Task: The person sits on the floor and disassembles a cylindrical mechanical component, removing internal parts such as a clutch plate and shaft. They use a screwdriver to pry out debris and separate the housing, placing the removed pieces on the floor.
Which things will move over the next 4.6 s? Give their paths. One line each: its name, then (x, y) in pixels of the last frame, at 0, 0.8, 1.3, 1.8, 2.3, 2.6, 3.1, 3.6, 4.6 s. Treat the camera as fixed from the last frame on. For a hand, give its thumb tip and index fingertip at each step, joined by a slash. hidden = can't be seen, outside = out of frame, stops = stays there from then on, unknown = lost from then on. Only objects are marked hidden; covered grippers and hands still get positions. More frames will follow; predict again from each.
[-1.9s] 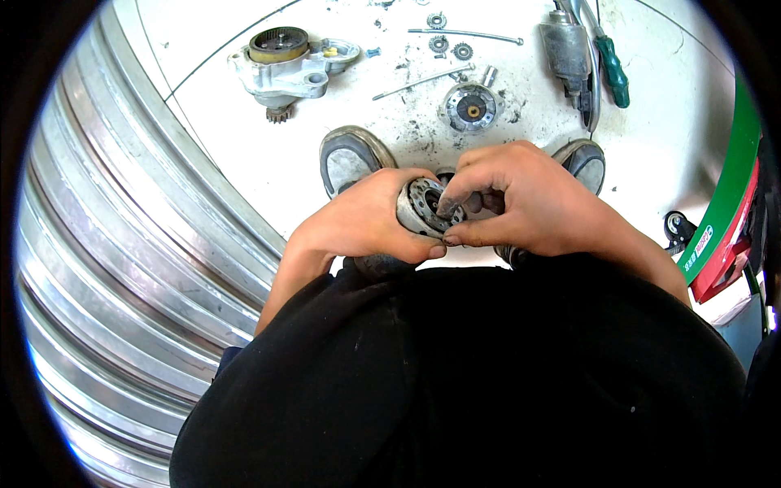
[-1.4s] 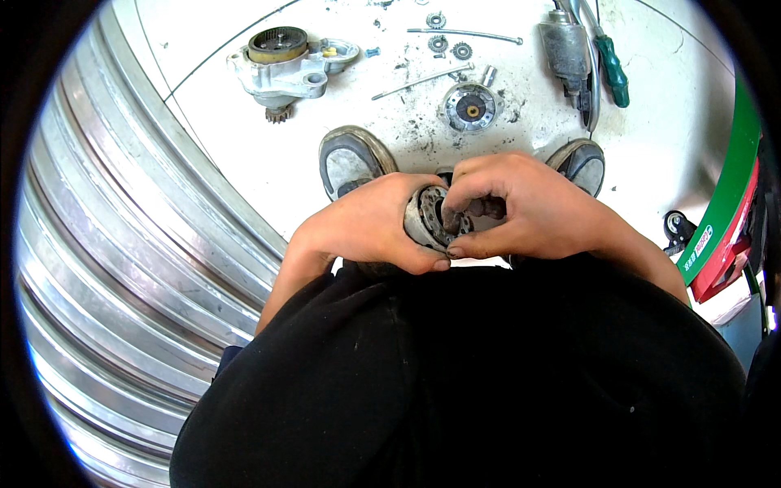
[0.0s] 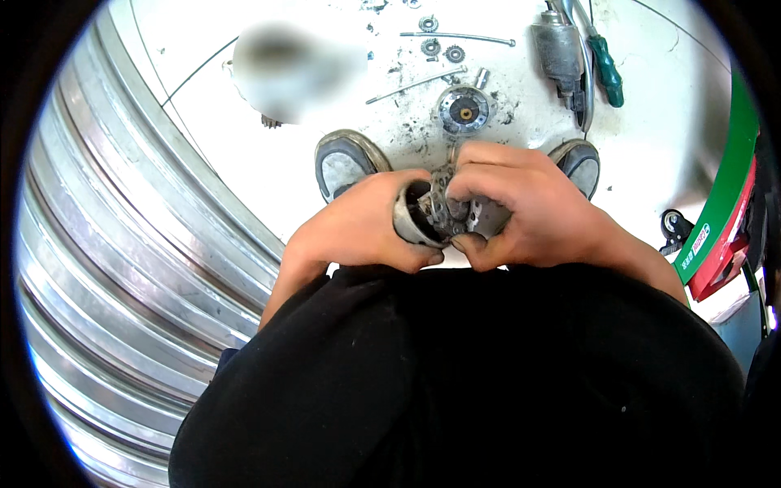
cylindrical metal motor housing: (419, 213) (409, 176) (391, 182) (385, 181) (387, 177) (383, 169) (383, 132) (389, 122) (397, 136)
round brush holder plate: (449, 204) (468, 193) (464, 220) (463, 225) (462, 217) (450, 199) (442, 134) (442, 127) (455, 150)
terminal tab with brush leads: hidden (435, 147) (429, 139) (428, 132) (425, 130) (415, 123) hidden hidden (420, 98)
motor armature with shaft: hidden (411, 175) (391, 183) (384, 183) (387, 179) (383, 172) hidden hidden (397, 138)
left hand: (431, 262)/(436, 209) (425, 212)/(409, 140) (420, 216)/(395, 132) (420, 213)/(385, 123) (416, 209)/(385, 127) (402, 204)/(369, 122) (404, 157)/(378, 103) (405, 161)/(374, 94) (416, 165)/(394, 99)
right hand: (465, 246)/(462, 203) (467, 216)/(467, 199) (477, 228)/(462, 225) (476, 224)/(463, 224) (481, 218)/(458, 219) (489, 199)/(479, 189) (471, 123)/(474, 105) (458, 122)/(445, 92) (472, 132)/(457, 93)

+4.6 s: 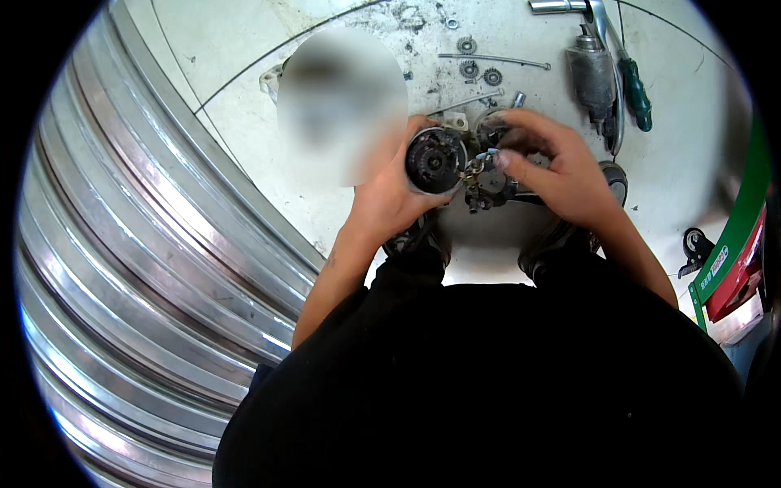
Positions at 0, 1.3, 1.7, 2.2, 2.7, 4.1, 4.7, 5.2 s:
cylindrical metal motor housing: (434, 161) (453, 163) (451, 162) (427, 153) (416, 139) (445, 194) (451, 196) (447, 189)
round brush holder plate: (489, 178) hidden (497, 180) (490, 168) (483, 147) (488, 178) stops
motor armature with shaft: (434, 162) (462, 165) (454, 164) (428, 151) (418, 129) hidden hidden hidden
left hand: (452, 189)/(431, 124) (463, 185)/(448, 127) (461, 190)/(445, 125) (453, 179)/(420, 120) (446, 165)/(416, 118) (464, 168)/(441, 167) (471, 192)/(445, 175) (471, 185)/(441, 175)
right hand: (506, 161)/(492, 123) (467, 183)/(472, 155) (485, 141)/(486, 114) (491, 142)/(494, 131) (500, 130)/(485, 127) (507, 173)/(516, 166) (508, 188)/(522, 186) (506, 182)/(519, 180)

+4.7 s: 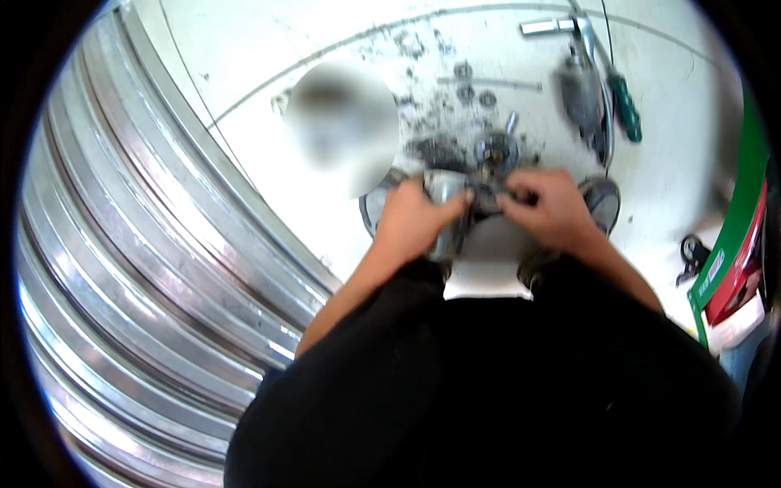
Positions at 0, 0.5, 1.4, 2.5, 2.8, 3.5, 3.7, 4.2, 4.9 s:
cylindrical metal motor housing: (447, 212) (444, 206) (422, 210) (423, 208) (425, 206) (449, 219) (451, 220) (451, 217) (422, 243)
round brush holder plate: (488, 195) (487, 191) (516, 170) (522, 210) (527, 131) (513, 107) stops
terminal tab with brush leads: hidden hidden (451, 165) (451, 166) (454, 164) (475, 187) (478, 187) (479, 183) (463, 216)
motor armature with shaft: hidden hidden (422, 211) (423, 208) (425, 206) (455, 218) (456, 219) (455, 215) (411, 204)
left hand: (466, 208)/(441, 192) (466, 201)/(438, 192) (452, 245)/(426, 169) (451, 240)/(425, 169) (450, 241)/(424, 167) (460, 245)/(448, 178) (456, 239)/(449, 177) (463, 244)/(450, 181) (384, 233)/(441, 179)
right hand: (501, 203)/(514, 201) (499, 197)/(512, 195) (527, 188)/(529, 170) (536, 228)/(539, 217) (550, 150)/(541, 133) (483, 208)/(489, 178) (481, 205)/(493, 185) (483, 201)/(490, 186) (463, 244)/(449, 171)

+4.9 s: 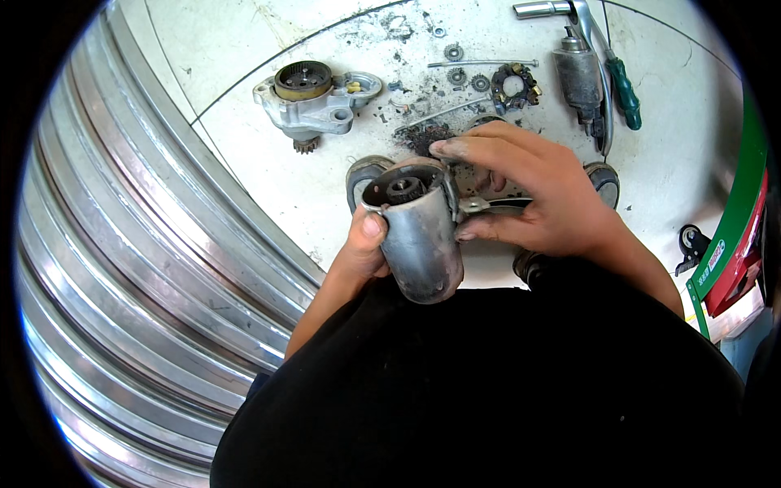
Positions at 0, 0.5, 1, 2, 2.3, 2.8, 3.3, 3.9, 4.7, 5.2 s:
cylindrical metal motor housing: (416, 232) (431, 250) (438, 244) (446, 259) (446, 259) (450, 248) (449, 251) (453, 269) (446, 221) (400, 229)
terminal tab with brush leads: (461, 201) (484, 172) (554, 130) (525, 75) (496, 40) stops
motor armature with shaft: (404, 189) (431, 230) (440, 236) (445, 261) (444, 261) (459, 250) (467, 258) (474, 267) (550, 208) (557, 181)
left hand: (375, 220)/(436, 164) (415, 275)/(466, 212) (438, 287)/(464, 211) (457, 303)/(472, 216) (458, 304)/(473, 219) (466, 283)/(474, 206) (460, 286)/(461, 233) (454, 301)/(469, 240) (448, 257)/(454, 186) (441, 281)/(408, 173)
right hand: (461, 233)/(446, 154) (502, 191)/(467, 130) (597, 129)/(502, 102) (533, 88)/(522, 46) (532, 85)/(522, 34) (500, 244)/(489, 223) (481, 254)/(482, 243) (484, 289)/(494, 258) (583, 228)/(576, 197) (588, 200)/(576, 188)

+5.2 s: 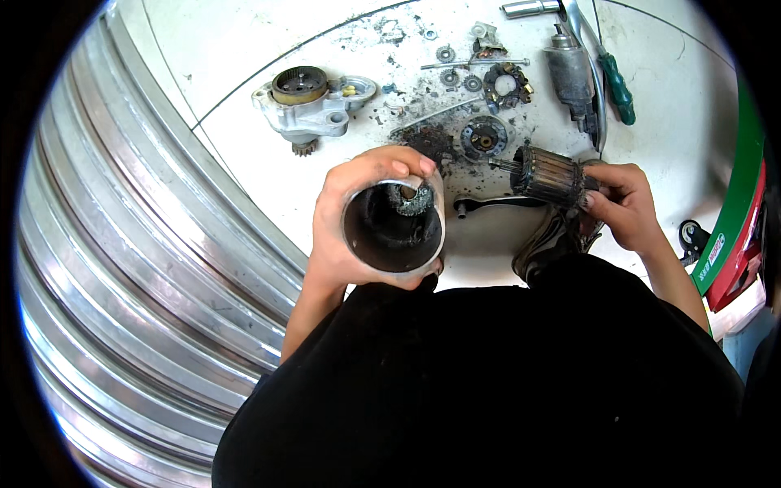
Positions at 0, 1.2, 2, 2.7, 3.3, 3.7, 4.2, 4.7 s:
cylindrical metal motor housing: (393, 227) (311, 221) (340, 204) (412, 208) (444, 196) (444, 182) (470, 197) (450, 179)
motor armature with shaft: (549, 177) (489, 125) (406, 58) stops
left hand: (435, 278)/(399, 172) (313, 195)/(310, 181) (343, 165)/(342, 156) (456, 271)/(389, 151) (442, 237)/(394, 199) (425, 214)/(406, 194) (433, 239)/(429, 233) (441, 231)/(438, 203)
right hand: (582, 196)/(570, 184) (521, 144)/(511, 164) (401, 241)/(402, 211) (437, 223)/(422, 144) (459, 218)/(441, 135) (479, 198)/(465, 121) (477, 204)/(462, 130) (481, 227)/(463, 142)

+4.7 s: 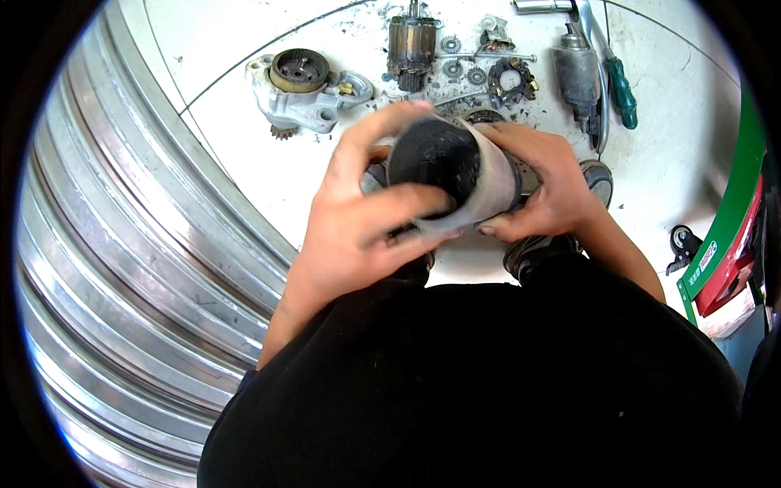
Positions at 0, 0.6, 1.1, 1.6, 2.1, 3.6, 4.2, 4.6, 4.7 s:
cylindrical metal motor housing: (451, 173) (486, 208) (547, 247) (371, 237) (399, 297) (420, 311) (420, 315) (416, 305) (411, 248)
green-handled screwdriver: (614, 70) (614, 70) (614, 70) (619, 71) (702, 169) (630, 325) (645, 329) (635, 317) (585, 258)
left hand: (441, 228)/(440, 198) (459, 285)/(475, 201) (528, 313)/(584, 217) (403, 322)/(389, 171) (388, 379)/(439, 245) (385, 381)/(472, 272) (384, 383)/(472, 278) (376, 375)/(473, 280) (377, 315)/(449, 230)
right hand: (480, 224)/(466, 136) (513, 152)/(441, 201) (462, 205)/(426, 218) (624, 77)/(640, 61) (702, 183)/(692, 127) (645, 338)/(623, 317) (501, 302)/(456, 276) (537, 302)/(495, 271) (579, 294)/(541, 259)

